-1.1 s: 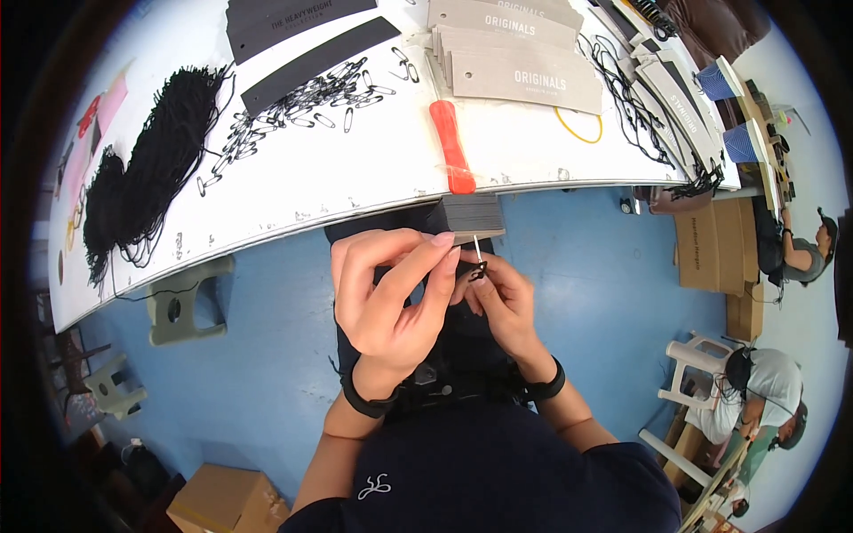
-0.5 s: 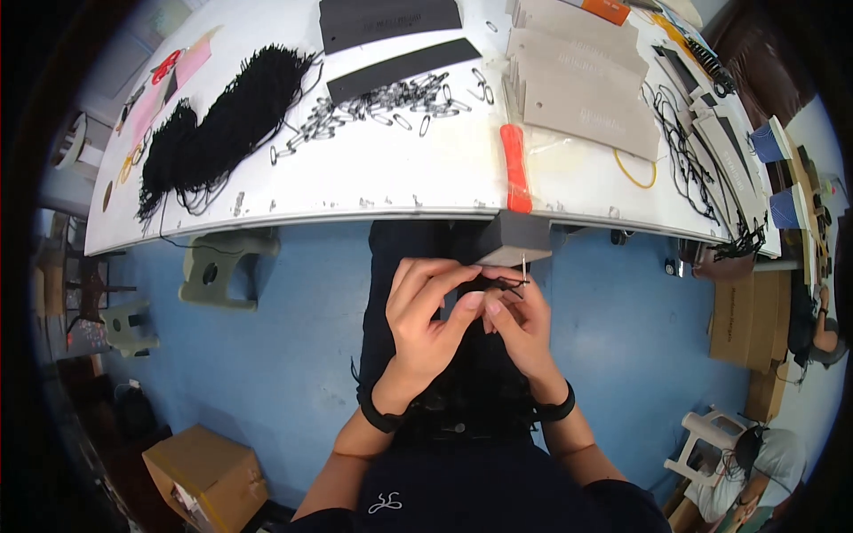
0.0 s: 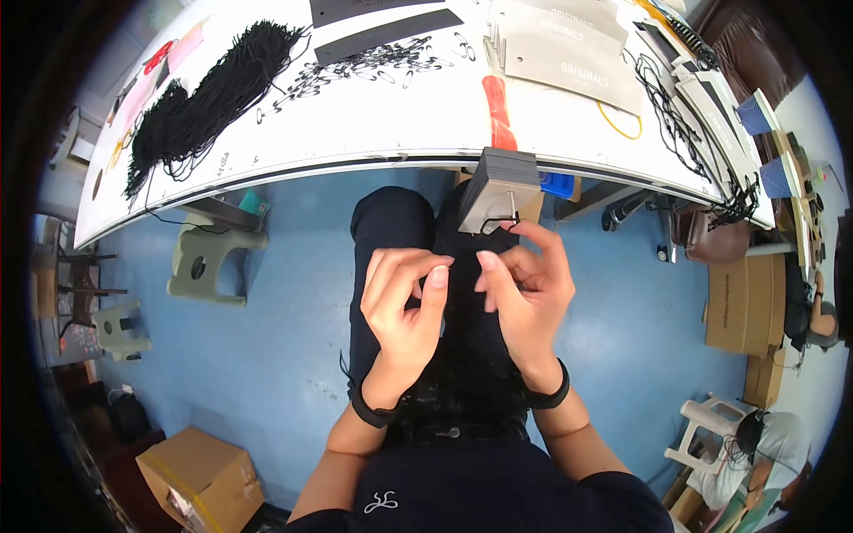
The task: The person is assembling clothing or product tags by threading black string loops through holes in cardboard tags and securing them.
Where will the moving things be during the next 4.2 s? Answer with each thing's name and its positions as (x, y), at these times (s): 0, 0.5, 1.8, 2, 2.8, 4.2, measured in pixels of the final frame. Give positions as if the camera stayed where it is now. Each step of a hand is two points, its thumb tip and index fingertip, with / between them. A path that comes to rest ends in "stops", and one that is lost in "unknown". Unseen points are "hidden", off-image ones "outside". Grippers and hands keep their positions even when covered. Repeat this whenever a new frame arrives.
black string loop: (498, 223) (498, 217) (506, 239) (505, 240) (497, 256) (509, 239)
beige and black cardboard tag set: (496, 205) (496, 205) (508, 198) (509, 205) (523, 228) (472, 298)
left hand: (443, 263)/(443, 261) (425, 266)/(440, 269) (486, 202)/(473, 187) (491, 204)/(471, 186) (489, 228)/(490, 219) (481, 272)/(484, 282)
right hand: (477, 258)/(500, 227) (496, 254)/(500, 250) (501, 258)/(494, 260) (500, 260)/(495, 261) (488, 264)/(485, 267) (537, 247)/(523, 247)

